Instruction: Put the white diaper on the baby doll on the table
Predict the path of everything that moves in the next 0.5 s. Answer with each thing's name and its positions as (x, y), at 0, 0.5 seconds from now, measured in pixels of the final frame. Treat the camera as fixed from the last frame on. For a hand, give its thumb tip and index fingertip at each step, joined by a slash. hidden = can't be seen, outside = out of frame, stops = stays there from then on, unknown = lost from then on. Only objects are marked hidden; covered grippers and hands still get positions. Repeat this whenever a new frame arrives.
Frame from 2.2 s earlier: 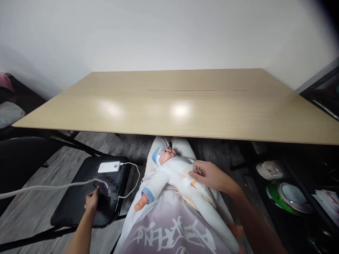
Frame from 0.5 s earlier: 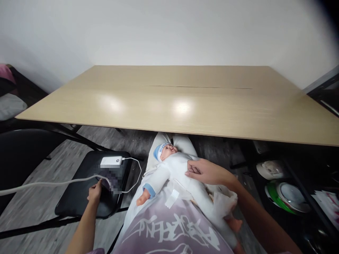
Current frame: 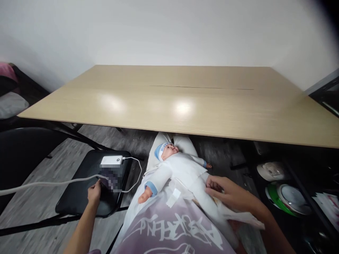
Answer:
right hand: (205, 188)/(212, 194) (208, 194)/(206, 201)

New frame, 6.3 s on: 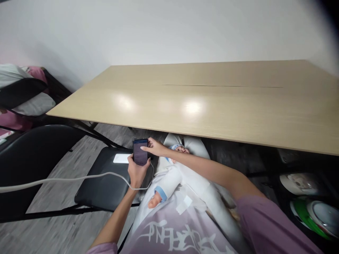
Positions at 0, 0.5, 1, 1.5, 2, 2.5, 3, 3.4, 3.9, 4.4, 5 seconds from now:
black smartphone: (140, 152) (141, 151) (142, 151) (142, 151) (142, 152) (142, 153) (143, 153) (144, 154) (145, 154) (149, 155) (149, 154)
left hand: (149, 159)/(135, 155) (150, 158)/(136, 154) (150, 159)/(136, 154) (151, 158)/(137, 154) (152, 162)/(136, 152) (151, 161)/(135, 151) (151, 162)/(136, 152) (152, 163)/(137, 153) (153, 163)/(138, 153) (156, 165)/(142, 153) (156, 164)/(142, 152)

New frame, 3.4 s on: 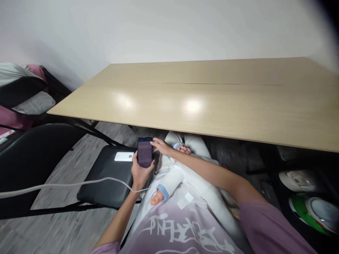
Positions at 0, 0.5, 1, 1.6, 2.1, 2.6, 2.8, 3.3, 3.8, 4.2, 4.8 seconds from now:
left hand: (153, 160)/(138, 151) (154, 161)/(139, 151) (156, 162)/(143, 151) (157, 161)/(143, 150) (158, 162)/(141, 148) (156, 164)/(135, 146) (155, 164)/(135, 146) (156, 164)/(135, 146) (155, 164)/(135, 146) (156, 162)/(135, 145) (156, 163)/(132, 147)
right hand: (147, 142)/(151, 144) (149, 138)/(152, 144) (148, 140)/(150, 140) (150, 138)/(151, 140) (147, 163)/(147, 145) (148, 170)/(145, 144) (148, 169)/(145, 144) (147, 170)/(144, 144) (147, 168)/(144, 145) (145, 169)/(144, 144) (145, 165)/(143, 144)

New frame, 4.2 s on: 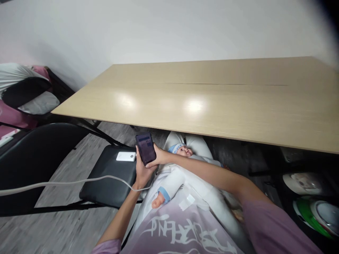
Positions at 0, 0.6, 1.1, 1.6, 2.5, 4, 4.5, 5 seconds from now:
black smartphone: (146, 149) (146, 150) (146, 150) (146, 150) (146, 152) (146, 154) (123, 173) (120, 173)
left hand: (158, 163)/(136, 145) (157, 164)/(134, 147) (157, 165)/(134, 147) (157, 165)/(134, 148) (156, 166)/(134, 148) (156, 167)/(137, 150) (135, 174)/(115, 175) (133, 174)/(116, 177)
right hand: (146, 169)/(146, 144) (147, 166)/(145, 144) (148, 163)/(143, 145) (147, 163)/(143, 145) (150, 170)/(145, 144) (148, 147)/(152, 153) (204, 160)/(203, 162) (234, 219)/(228, 220)

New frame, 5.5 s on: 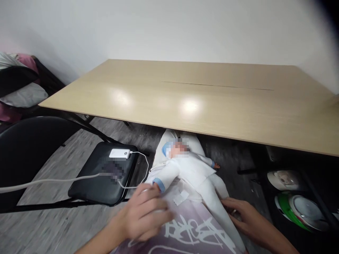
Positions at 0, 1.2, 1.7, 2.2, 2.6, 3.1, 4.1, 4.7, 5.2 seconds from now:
baby doll in white outfit: (195, 172) (192, 171) (189, 167) (190, 168) (188, 172) (187, 170) (200, 133) (196, 108) (196, 86)
white diaper: hidden hidden (221, 193) (204, 162) (191, 139) stops
left hand: (158, 214)/(164, 199) (231, 187)/(221, 175) (224, 179)/(218, 167) (217, 204)/(218, 185) (210, 209)/(215, 190) (209, 208)/(219, 191) (176, 123)/(178, 113) (175, 98)/(169, 94) (179, 80)/(172, 75)
right hand: (221, 211)/(212, 212) (224, 209)/(218, 206) (222, 176)/(220, 173) unknown

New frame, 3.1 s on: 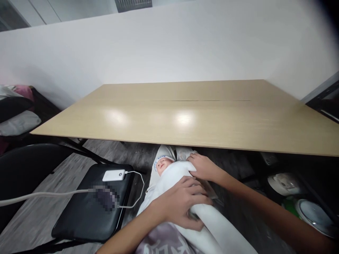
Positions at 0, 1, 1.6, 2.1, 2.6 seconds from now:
baby doll in white outfit: (183, 186) (191, 146) (186, 122) (184, 102) (183, 96)
left hand: (207, 228)/(214, 206) (167, 139)/(168, 129) (166, 115)/(160, 112) (168, 99)/(162, 94) (164, 97)/(161, 91)
right hand: (190, 169)/(188, 164) (217, 137)/(215, 131) (207, 118)/(206, 114) (201, 100)/(201, 96) (201, 98)/(205, 90)

